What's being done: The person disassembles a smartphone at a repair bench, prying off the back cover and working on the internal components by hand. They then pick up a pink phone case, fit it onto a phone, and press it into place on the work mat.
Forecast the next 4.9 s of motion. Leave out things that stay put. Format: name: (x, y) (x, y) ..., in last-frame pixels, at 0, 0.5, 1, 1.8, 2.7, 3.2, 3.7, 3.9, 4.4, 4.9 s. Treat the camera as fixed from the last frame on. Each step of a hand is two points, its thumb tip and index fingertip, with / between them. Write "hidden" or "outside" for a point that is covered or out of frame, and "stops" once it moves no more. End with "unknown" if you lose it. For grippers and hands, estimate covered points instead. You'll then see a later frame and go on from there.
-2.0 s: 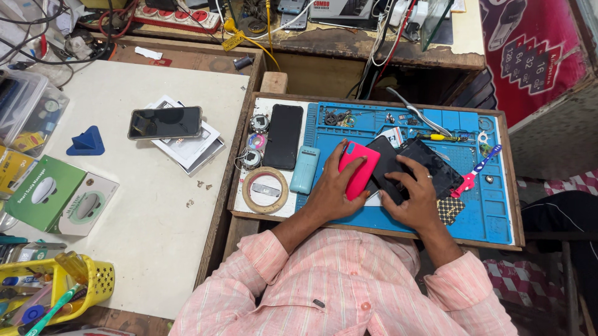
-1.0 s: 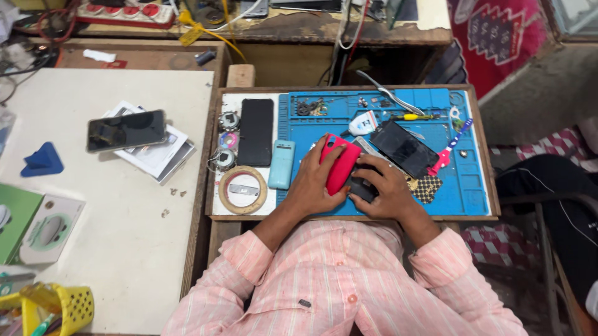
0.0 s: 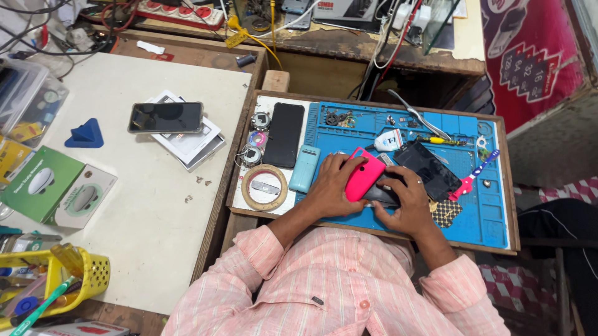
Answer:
left hand: (364, 204)/(363, 159) (370, 204)/(353, 146) (371, 205)/(352, 144) (370, 203)/(351, 143) (369, 202)/(351, 144) (370, 201)/(352, 143) (371, 201)/(354, 142) (369, 202)/(355, 145) (368, 201)/(353, 152) (367, 201)/(353, 160)
right hand: (374, 203)/(381, 183) (377, 198)/(388, 167) (377, 198)/(385, 169) (376, 197)/(385, 169) (375, 196)/(383, 170) (376, 195)/(386, 169) (377, 195)/(387, 168) (376, 195)/(387, 169) (375, 196)/(390, 167) (375, 196)/(390, 164)

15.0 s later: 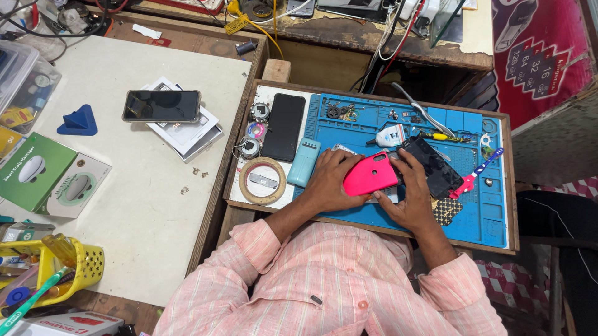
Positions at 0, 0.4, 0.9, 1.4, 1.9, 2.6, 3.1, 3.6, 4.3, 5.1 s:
left hand: (368, 201)/(361, 156) (368, 200)/(361, 157) (368, 202)/(362, 158) (368, 201)/(362, 157) (368, 200)/(363, 157) (366, 202)/(361, 159) (365, 203)/(360, 160) (366, 201)/(362, 157) (368, 205)/(368, 161) (367, 208)/(369, 165)
right hand: (374, 192)/(393, 158) (374, 192)/(393, 158) (373, 193)/(392, 160) (374, 192)/(392, 160) (375, 192)/(392, 160) (373, 195)/(391, 163) (373, 196)/(391, 165) (371, 197)/(388, 166) (373, 199)/(392, 159) (371, 205)/(388, 162)

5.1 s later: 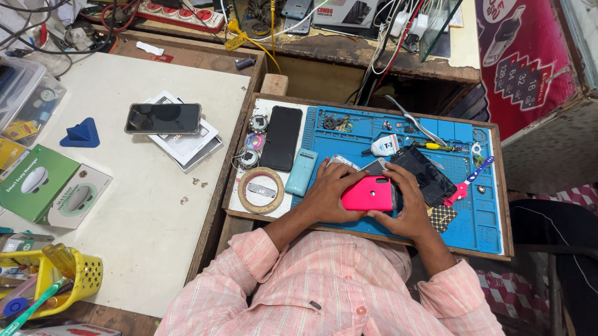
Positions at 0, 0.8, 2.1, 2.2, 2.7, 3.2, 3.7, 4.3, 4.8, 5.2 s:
pink phone back cover: (365, 193) (370, 189) (369, 191) (370, 190) (370, 185) (370, 187) (368, 176) (365, 174) (366, 176) (365, 181)
left hand: (364, 216)/(366, 174) (363, 210)/(365, 169) (344, 192)/(364, 177) (344, 191)/(365, 177) (348, 193)/(363, 170) (347, 192)/(365, 173) (355, 192)/(367, 163) (359, 192)/(349, 153) (357, 196)/(352, 156) (360, 206)/(351, 162)
right hand: (368, 213)/(385, 172) (372, 209)/(396, 169) (397, 192)/(392, 182) (398, 192)/(392, 183) (381, 196)/(388, 183) (387, 192)/(387, 187) (381, 190)/(402, 164) (381, 179)/(377, 177) (381, 183)/(378, 186) (391, 186)/(386, 187)

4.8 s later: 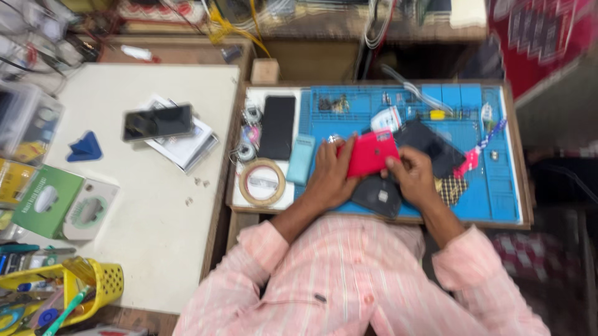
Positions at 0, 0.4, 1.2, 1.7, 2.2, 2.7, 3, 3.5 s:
pink phone back cover: (370, 154) (369, 160) (373, 151) (371, 149) (370, 168) (375, 166) stops
left hand: (362, 176)/(352, 135) (367, 185)/(352, 141) (366, 174)/(351, 137) (349, 150)/(354, 148) (358, 160)/(358, 166) (367, 173)/(370, 167) (365, 174)/(368, 171) (372, 183)/(373, 168)
right hand: (387, 159)/(385, 162) (397, 161)/(392, 162) (402, 150)/(397, 145) (393, 157)/(413, 129) (361, 187)/(378, 149) (364, 185)/(386, 144) (365, 185)/(385, 145) (369, 181)/(386, 142)

